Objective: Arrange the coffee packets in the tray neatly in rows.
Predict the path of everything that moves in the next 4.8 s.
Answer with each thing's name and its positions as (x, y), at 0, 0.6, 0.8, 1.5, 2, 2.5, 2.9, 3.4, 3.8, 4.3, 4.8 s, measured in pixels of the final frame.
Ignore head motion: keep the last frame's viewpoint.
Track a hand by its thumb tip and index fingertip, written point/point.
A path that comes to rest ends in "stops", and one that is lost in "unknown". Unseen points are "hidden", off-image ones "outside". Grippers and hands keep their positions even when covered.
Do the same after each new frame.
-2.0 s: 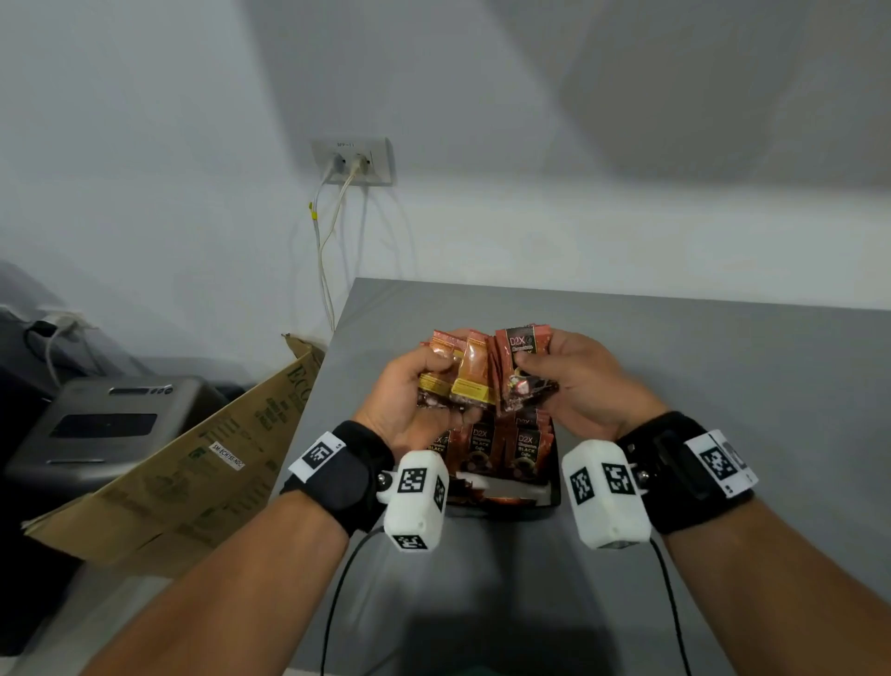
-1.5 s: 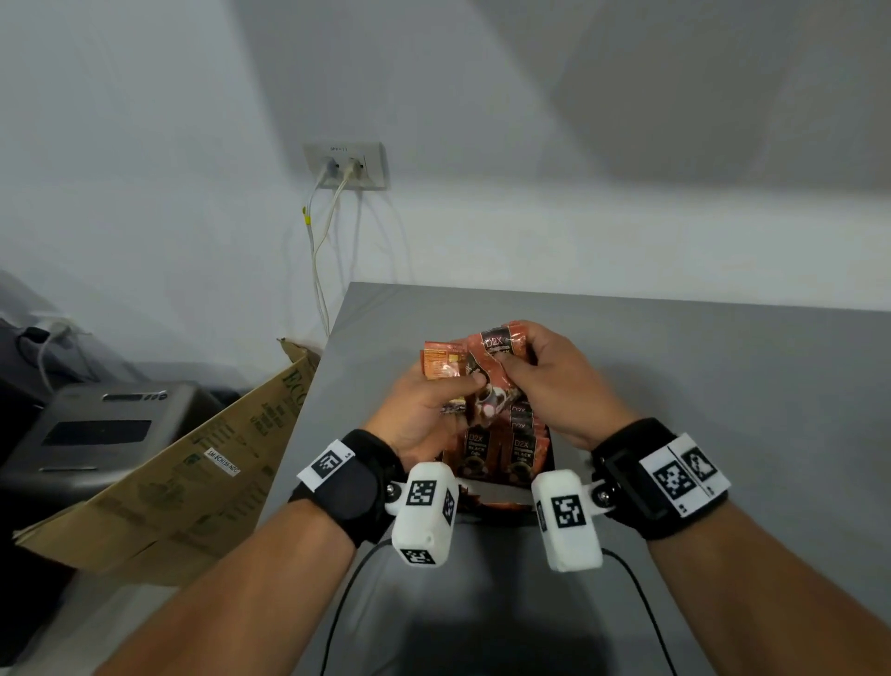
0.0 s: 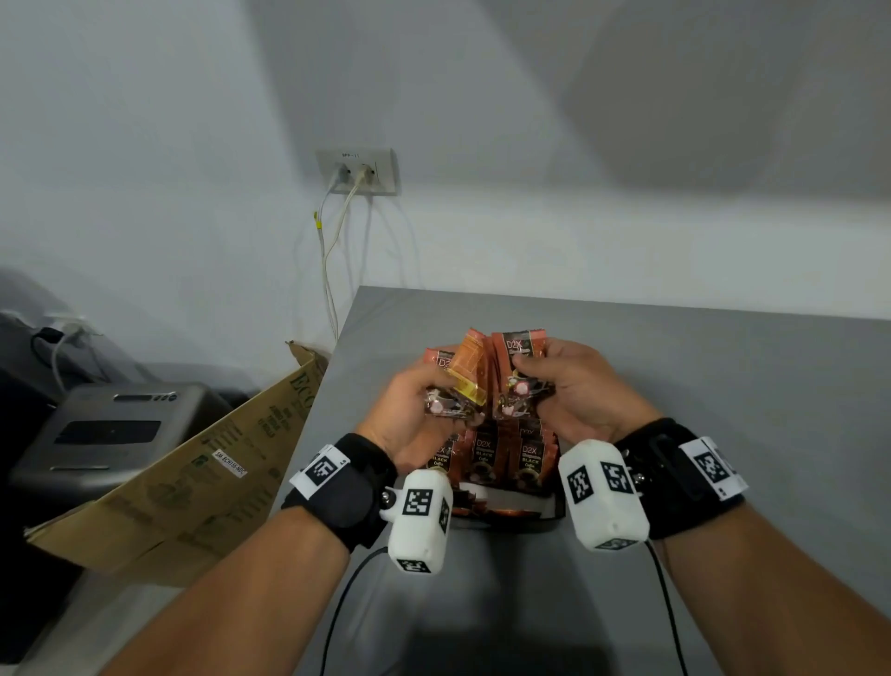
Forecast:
bunch of orange coffee packets: (484, 372) (484, 375) (449, 371) (471, 380) (469, 388) (462, 382) (419, 389) (440, 412) (445, 422) (436, 405) (430, 420)
orange and black coffee packet: hidden hidden hidden hidden hidden hidden (515, 423) (528, 469) (528, 473) (532, 476) hidden
orange and black coffee packet: hidden hidden hidden hidden hidden hidden hidden hidden hidden (486, 411) (485, 462)
left hand: (461, 383)/(477, 358) (470, 386)/(478, 352) (459, 374)/(447, 336) (480, 355)/(516, 361) (488, 388)/(497, 375) (487, 399)/(487, 358) (438, 392)/(442, 368) (458, 419)/(459, 400) (461, 446)/(464, 405) (468, 417)/(458, 389) (450, 430)/(450, 404)
right hand: (512, 364)/(496, 357) (506, 364)/(488, 356) (539, 339)/(521, 332) (473, 353)/(461, 352) (463, 440)/(445, 352) (477, 370)/(471, 327) (534, 414)/(523, 409) (540, 456)/(537, 453) (540, 459)/(536, 452) (507, 406)/(504, 404) (500, 449)/(494, 454)

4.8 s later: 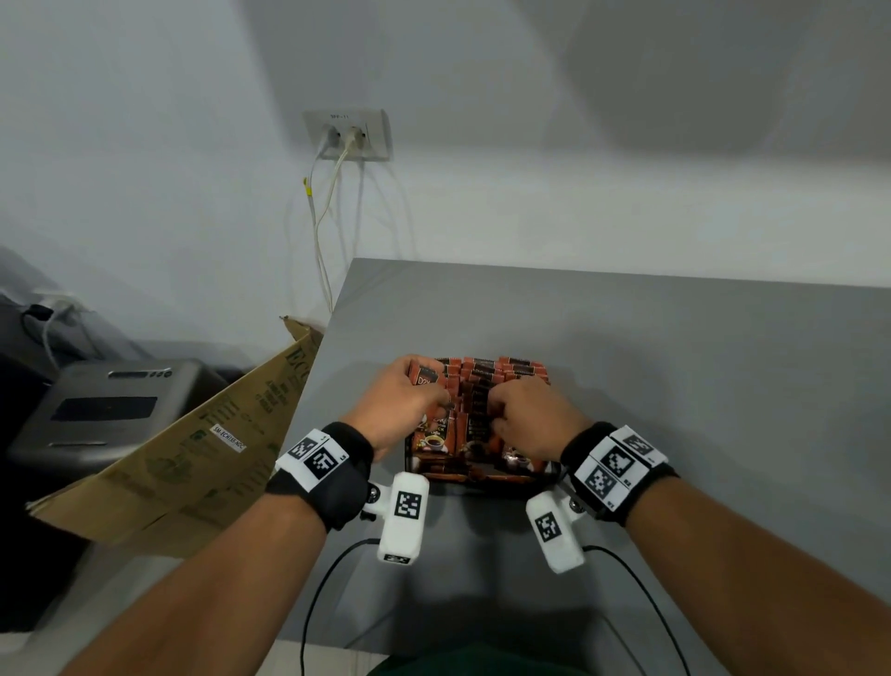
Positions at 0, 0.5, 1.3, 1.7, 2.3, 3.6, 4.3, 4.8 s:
bunch of orange coffee packets: (426, 389) (442, 397) (452, 420) (451, 422) (449, 405) (468, 392) (429, 388) (474, 388)
left hand: (446, 398)/(446, 373) (453, 412)/(458, 374) (455, 441)/(476, 410) (456, 447)/(477, 413) (455, 418)/(476, 396) (482, 424)/(481, 378) (453, 405)/(455, 378) (486, 416)/(477, 383)
right hand: (496, 417)/(490, 422) (485, 389)/(485, 381) (525, 437)/(514, 432) (526, 439)/(513, 425) (513, 450)/(514, 401) (498, 404)/(500, 385) (507, 428)/(499, 431) (486, 397)/(484, 381)

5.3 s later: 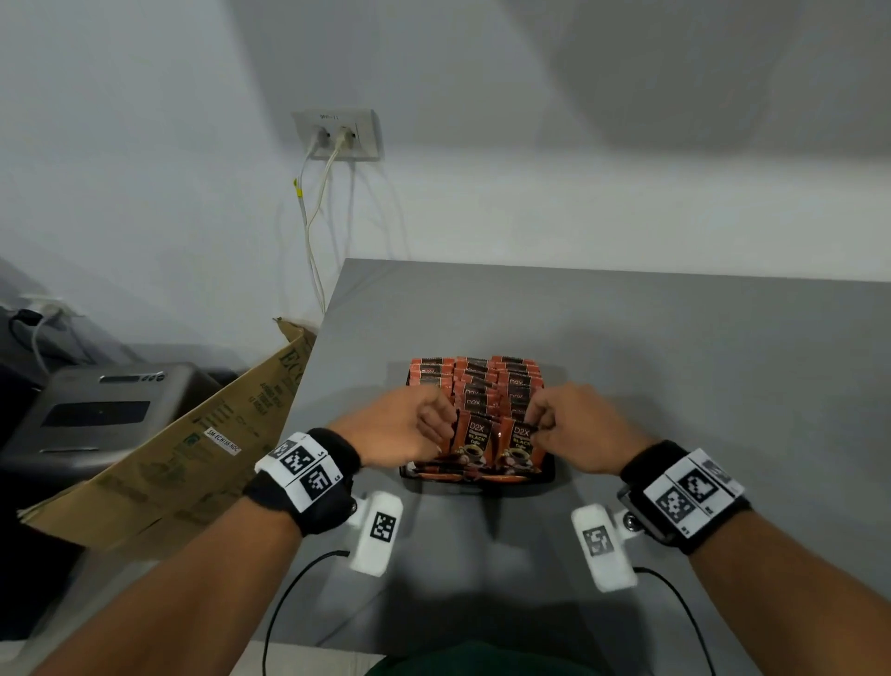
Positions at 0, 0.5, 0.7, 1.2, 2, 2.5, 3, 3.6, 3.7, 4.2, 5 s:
bunch of orange coffee packets: hidden hidden hidden hidden (442, 443) (439, 444) (427, 424) (429, 426) (432, 424) (431, 427) (473, 362)
left hand: (433, 455)/(457, 425) (431, 461)/(456, 433) (429, 456)/(451, 434) (430, 461)/(446, 436) (424, 444)/(436, 424) (422, 443)/(430, 424) (410, 424)/(416, 408) (413, 426)/(417, 408) (414, 424)/(418, 405) (418, 425)/(424, 407) (482, 351)/(484, 327)
right hand: (534, 435)/(526, 429) (516, 440)/(514, 430) (484, 458)/(482, 448) (464, 454)/(453, 446) (505, 462)/(490, 462) (476, 475)/(475, 468) (462, 465)/(469, 481) (479, 486)/(467, 469) (490, 478)/(475, 469) (495, 484)/(485, 481) (477, 373)/(474, 327)

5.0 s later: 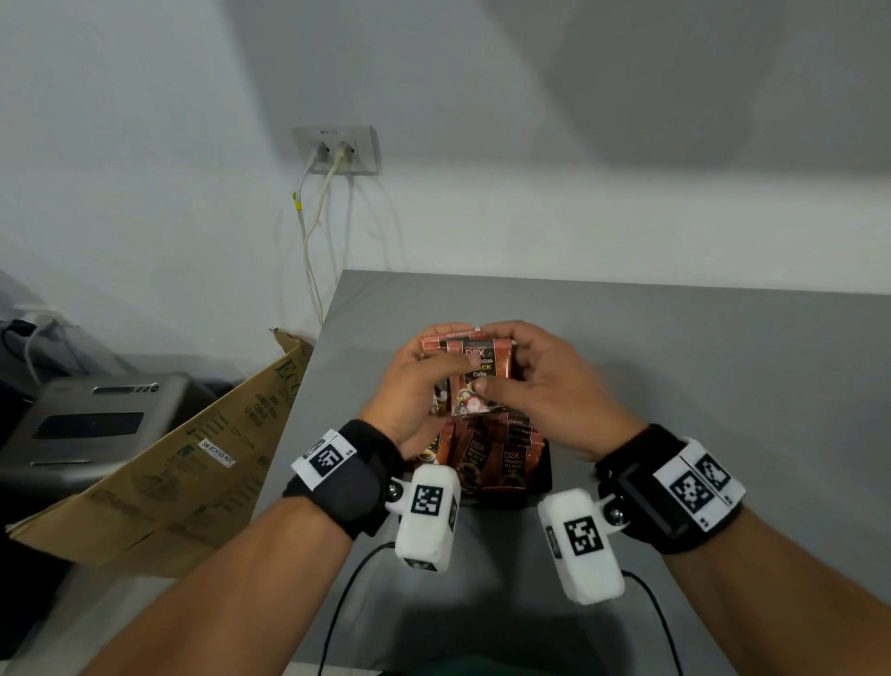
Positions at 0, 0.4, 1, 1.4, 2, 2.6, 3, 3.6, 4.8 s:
bunch of orange coffee packets: (471, 374) (470, 386) (469, 360) (461, 364) (447, 357) (472, 357) (469, 358) (465, 363) (463, 365)
left hand: (479, 364)/(481, 339) (488, 381)/(508, 364) (491, 369)/(498, 350) (482, 370)/(485, 356) (465, 363)/(471, 343) (468, 367)/(476, 335) (464, 363)/(472, 342) (476, 374)/(468, 347) (477, 342)/(494, 344)
right hand: (475, 385)/(471, 340) (461, 446)/(455, 329) (482, 350)/(486, 357) (505, 351)/(495, 333) (520, 339)/(502, 335) (507, 345)/(495, 328) (505, 347)/(486, 344) (487, 356)/(471, 355) (464, 356)/(454, 360)

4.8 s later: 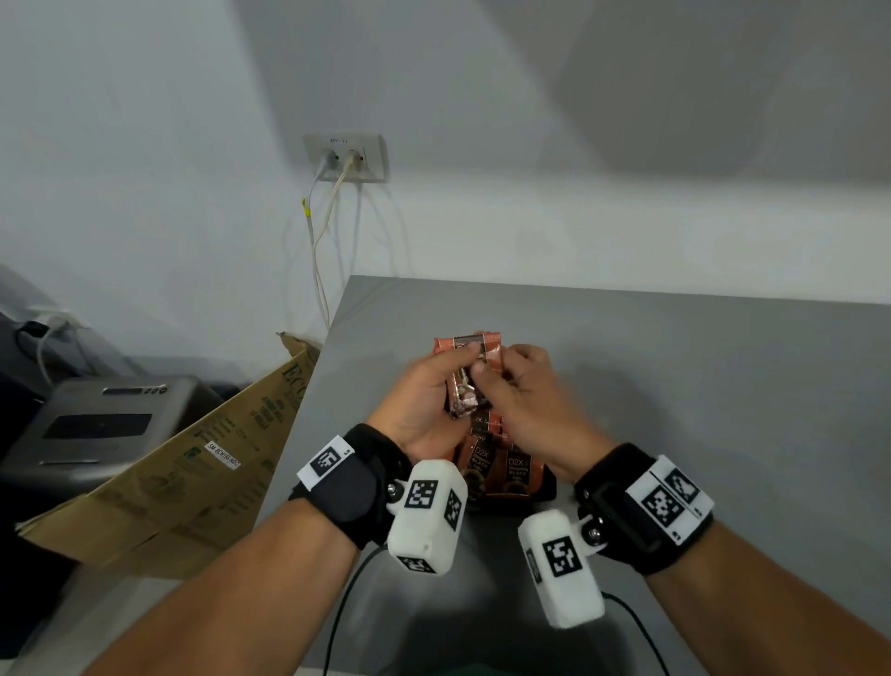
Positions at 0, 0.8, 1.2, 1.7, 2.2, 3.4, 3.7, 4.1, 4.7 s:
bunch of orange coffee packets: (468, 371) (446, 377) (369, 362) (379, 387) (424, 400) (414, 401) (417, 407) (438, 410) hidden
left hand: (482, 349)/(499, 350) (471, 392)/(462, 350) (403, 364)/(392, 342) (409, 388)/(404, 365) (451, 415)/(446, 372) (434, 407)/(433, 383) (420, 416)/(434, 387) (445, 421)/(456, 392) (471, 435)/(496, 423)
right hand: (469, 362)/(459, 366) (470, 373)/(462, 345) (463, 419)/(451, 417) (444, 437)/(432, 436) (451, 388)/(445, 370) (493, 451)/(470, 445) (484, 460)/(473, 430) (514, 451)/(501, 460) (547, 388)/(550, 382)

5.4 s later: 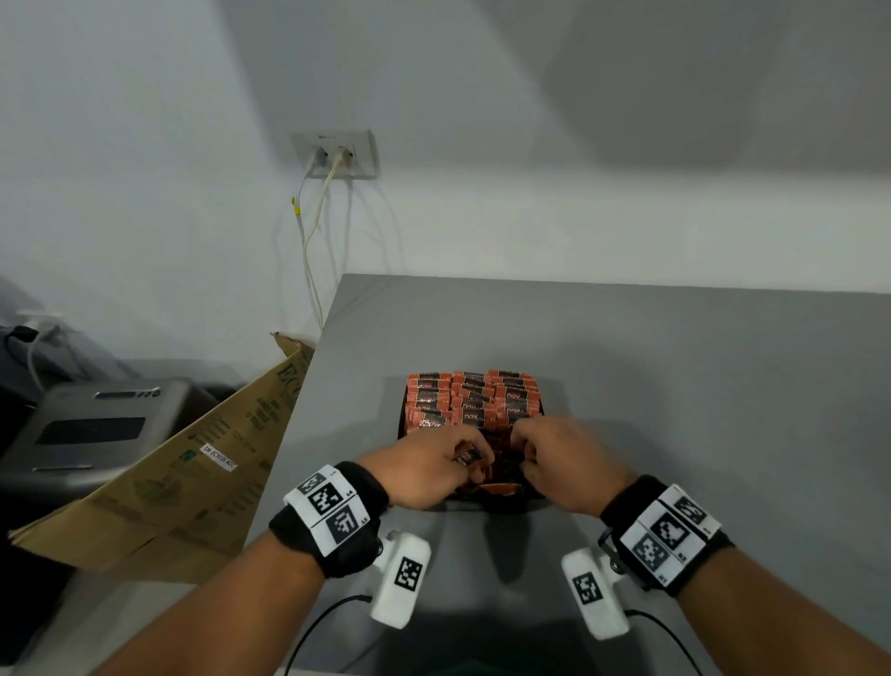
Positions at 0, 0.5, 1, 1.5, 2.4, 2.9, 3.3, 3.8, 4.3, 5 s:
pair of orange coffee packets: (466, 456) (460, 412) (463, 470) (427, 429) hidden hidden hidden hidden hidden hidden
left hand: (462, 469)/(496, 462) (478, 435)/(474, 399) (466, 483)/(485, 489) (447, 432)/(450, 446) (415, 495)/(426, 490) (415, 491)/(425, 481) (418, 464)/(434, 461) (439, 410)/(462, 401) (468, 412)/(483, 397) (480, 418)/(483, 371)
right hand: (528, 459)/(517, 456) (484, 425)/(478, 411) (475, 426)/(473, 419) (476, 459)/(477, 453) (438, 439)/(428, 439) (463, 440)/(454, 434) (499, 477)/(497, 490) (485, 418)/(479, 414) (462, 479)/(447, 375) (444, 465)/(444, 373)

